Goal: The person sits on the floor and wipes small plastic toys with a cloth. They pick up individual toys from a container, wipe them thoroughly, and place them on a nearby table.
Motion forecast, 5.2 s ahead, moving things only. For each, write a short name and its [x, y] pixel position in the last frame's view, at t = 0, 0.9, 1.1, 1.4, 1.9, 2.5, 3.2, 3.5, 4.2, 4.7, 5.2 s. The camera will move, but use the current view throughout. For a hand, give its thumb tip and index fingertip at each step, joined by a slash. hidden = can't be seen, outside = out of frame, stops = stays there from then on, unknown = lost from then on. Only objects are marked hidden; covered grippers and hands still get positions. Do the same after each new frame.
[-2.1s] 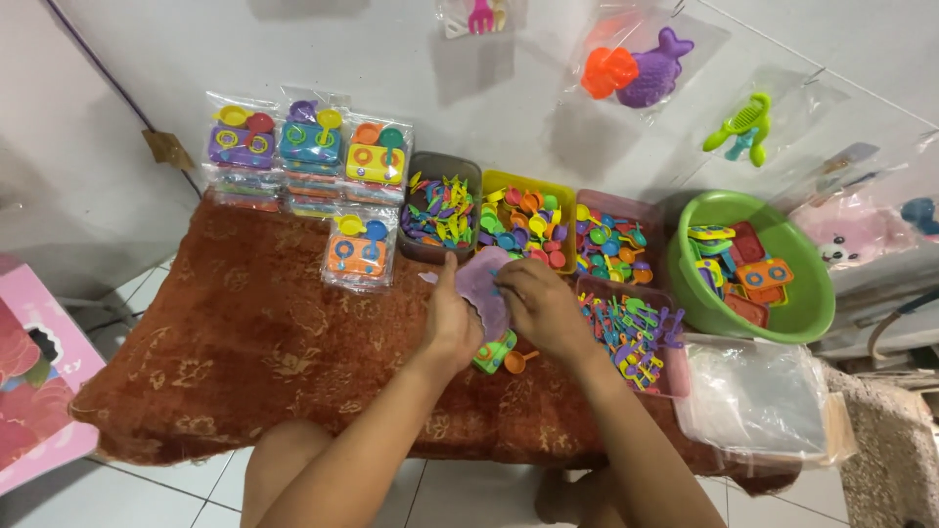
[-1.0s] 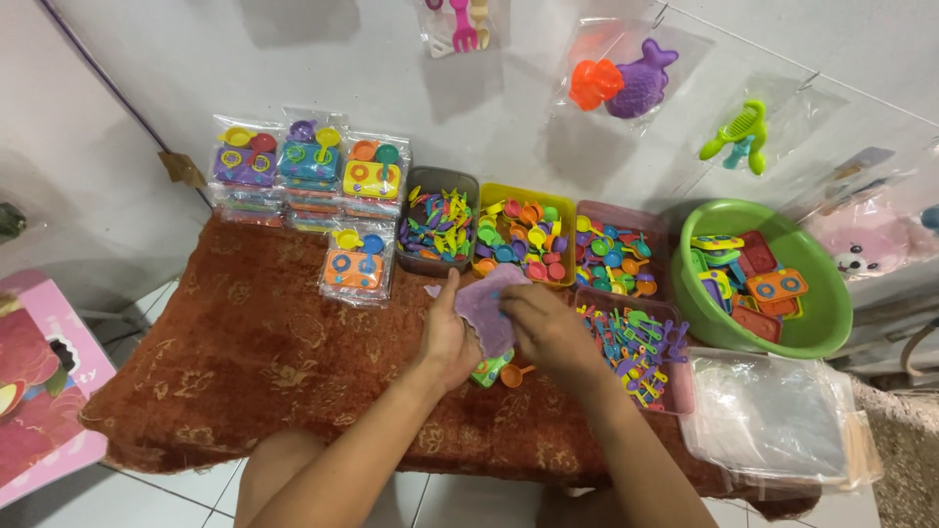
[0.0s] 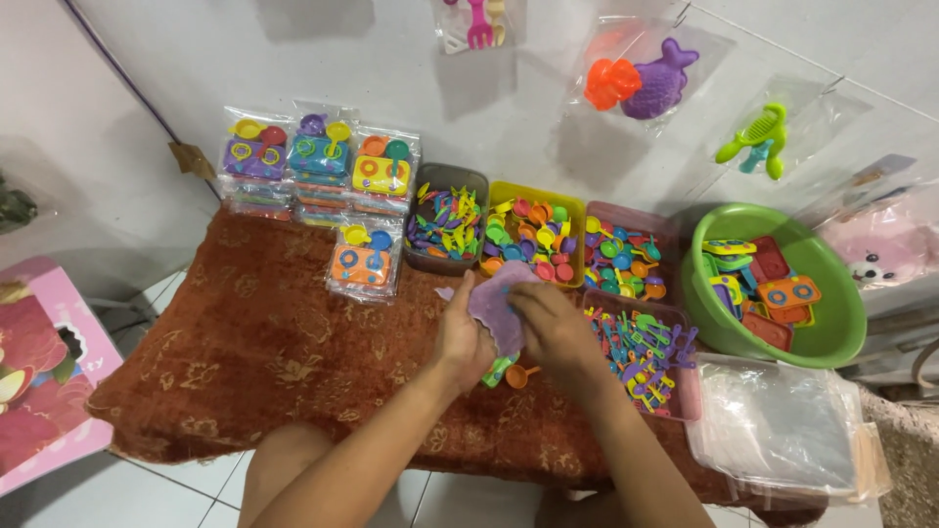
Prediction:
right hand: [522, 311]/[507, 300] [513, 317]/[501, 310] [527, 305]/[514, 298] [531, 300]/[518, 295] [510, 307]/[499, 306] [520, 296]/[514, 292] [518, 294]/[513, 292] [517, 292]/[512, 290] [515, 298]/[508, 296] [505, 304]/[494, 302] [515, 300]/[506, 299]

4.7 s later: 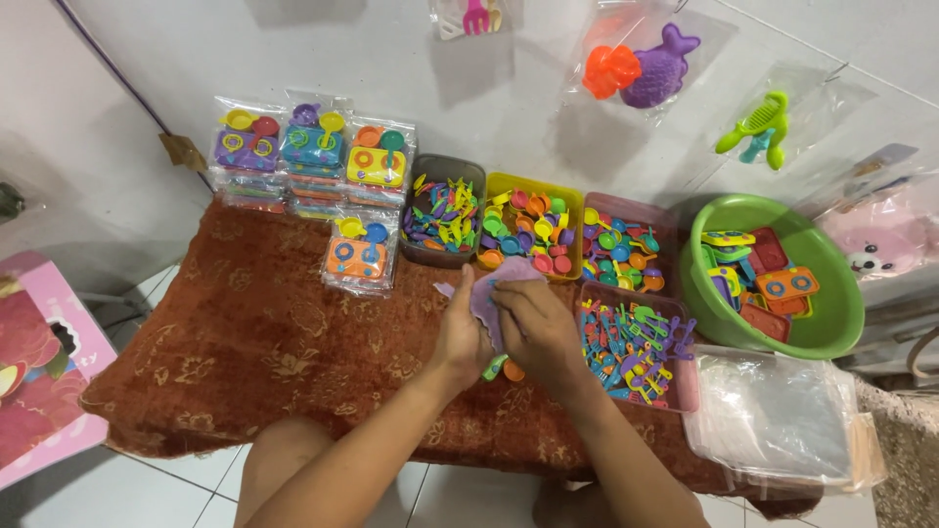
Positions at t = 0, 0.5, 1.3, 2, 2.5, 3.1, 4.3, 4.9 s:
purple and white wiping cloth: [493, 293] [494, 292] [505, 293] [487, 276] [502, 289] [481, 282] [499, 298] [507, 308]
small blue toy utensil piece: hidden hidden [525, 288] [499, 306] [541, 294] [528, 343] stops
left hand: [470, 262]/[512, 273] [470, 259]/[519, 272] [488, 268]/[526, 277] [463, 248]/[499, 255] [465, 264]/[499, 266] [444, 254]/[470, 248] [469, 260]/[492, 262] [479, 266]/[502, 267]
right hand: [500, 297]/[489, 296] [510, 294]/[501, 293] [527, 290]/[523, 285] [502, 309]/[511, 282] [550, 300]/[556, 280] [542, 348]/[528, 337] [640, 341]/[638, 335] [648, 347]/[653, 322]

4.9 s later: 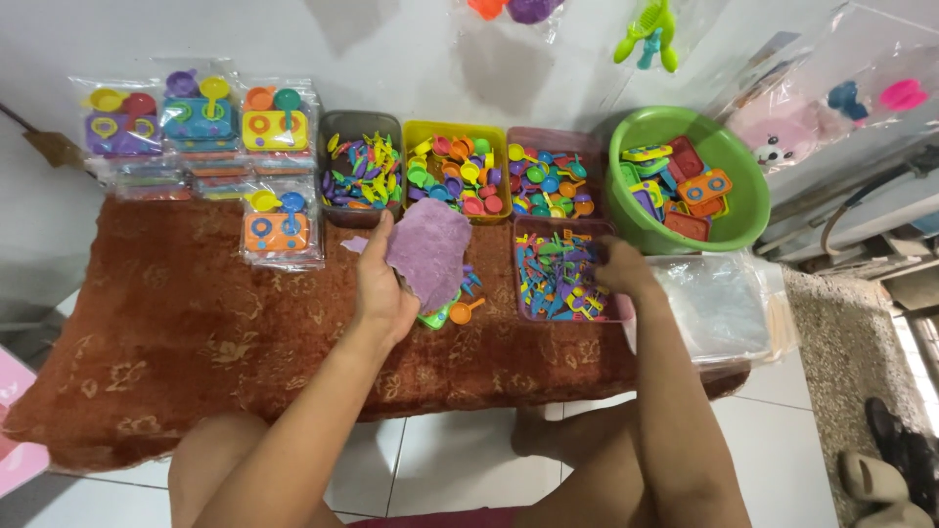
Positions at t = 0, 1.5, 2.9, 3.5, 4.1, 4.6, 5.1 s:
purple and white wiping cloth: [428, 252] [440, 248] [439, 252] [444, 252] [418, 242] [442, 257] [450, 267]
blue toy cutlery set (knife, spoon, fork): hidden hidden hidden hidden [609, 265] [600, 264] [587, 253]
left hand: [390, 214]/[418, 212] [395, 215]/[424, 209] [397, 220]/[421, 212] [403, 219]/[424, 210] [371, 211]/[399, 202] [403, 220]/[428, 220] [418, 226]/[445, 227]
right hand: [585, 271]/[587, 247] [566, 284]/[575, 272] [567, 277]/[563, 267] [576, 297]/[584, 285] [618, 270]/[612, 258] [610, 260]/[606, 245] [594, 238]/[596, 221]

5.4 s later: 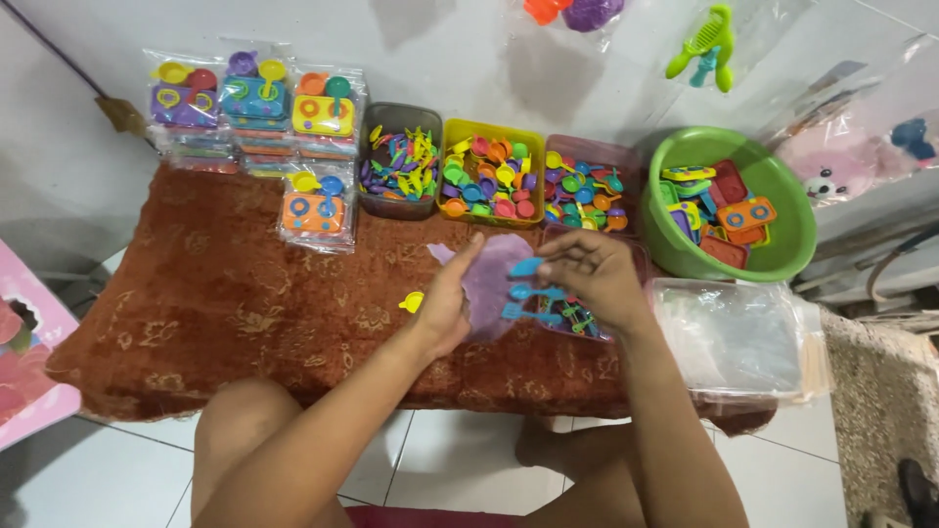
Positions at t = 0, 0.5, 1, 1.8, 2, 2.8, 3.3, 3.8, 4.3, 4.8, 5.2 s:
purple and white wiping cloth: [491, 285] [499, 308] [474, 273] [424, 224] [426, 227] [431, 233] [450, 222] [465, 249] [468, 254] [465, 246] [464, 245]
blue toy cutlery set (knife, spoon, fork): [531, 290] [509, 293] [486, 264] [444, 220] [433, 224] [446, 236] [467, 228] [470, 259] [474, 273] stops
left hand: [479, 235]/[516, 248] [523, 280]/[521, 265] [494, 255]/[491, 250] [439, 214]/[426, 208] [427, 217]/[414, 217] [450, 215]/[446, 226] [379, 217]/[435, 209] [455, 233]/[453, 221] [471, 243]/[462, 220] [470, 234]/[460, 215] [457, 222]/[455, 219]
right hand: [535, 273]/[540, 248] [509, 265]/[505, 248] [502, 255]/[508, 248] [497, 220]/[490, 225] [468, 239]/[453, 236] [473, 222]/[476, 238] [496, 207]/[492, 209] [472, 231]/[481, 221] [483, 237]/[487, 235] [485, 228]/[480, 237] [476, 224]/[471, 233]

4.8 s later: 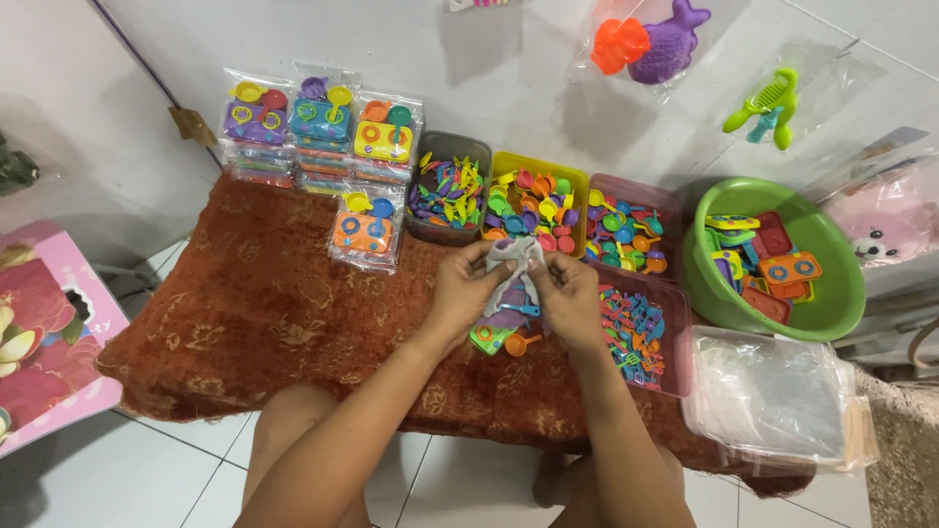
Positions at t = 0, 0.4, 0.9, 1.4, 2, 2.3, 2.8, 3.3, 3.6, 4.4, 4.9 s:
left hand: [521, 267]/[513, 248] [507, 254]/[506, 251] [508, 257]/[504, 251] [520, 264]/[509, 245] [521, 270]/[514, 254] [517, 269]/[512, 250] [516, 265]/[509, 248] [516, 267]/[512, 246] [524, 267]/[511, 248] [515, 269]/[513, 241] [503, 243]/[497, 226]

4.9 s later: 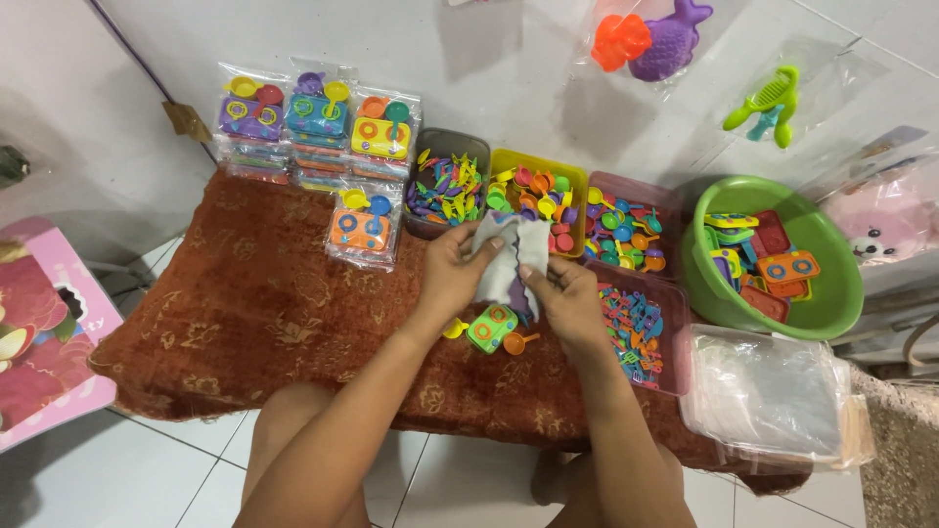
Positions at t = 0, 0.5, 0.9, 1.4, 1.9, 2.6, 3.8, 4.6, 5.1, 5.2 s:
blue toy cutlery set (knife, spoon, fork): hidden hidden hidden hidden [519, 246] [524, 238] [529, 283] [523, 255] [531, 266] [532, 269]
left hand: [503, 241]/[496, 223] [517, 258]/[503, 248] [515, 263]/[508, 250] [510, 257]/[507, 249] [505, 252]/[509, 251] [500, 239]/[502, 242] [522, 263]/[521, 257] [504, 253]/[506, 250] [508, 261]/[515, 258] [508, 258]/[513, 257]
right hand: [516, 266]/[516, 267] [525, 253]/[523, 256] [518, 264]/[529, 271] [520, 259]/[531, 273] [531, 257]/[534, 266] [565, 232]/[537, 248] [536, 255]/[537, 271] [569, 236]/[572, 231] [553, 251]/[556, 246] [553, 252]/[557, 248]

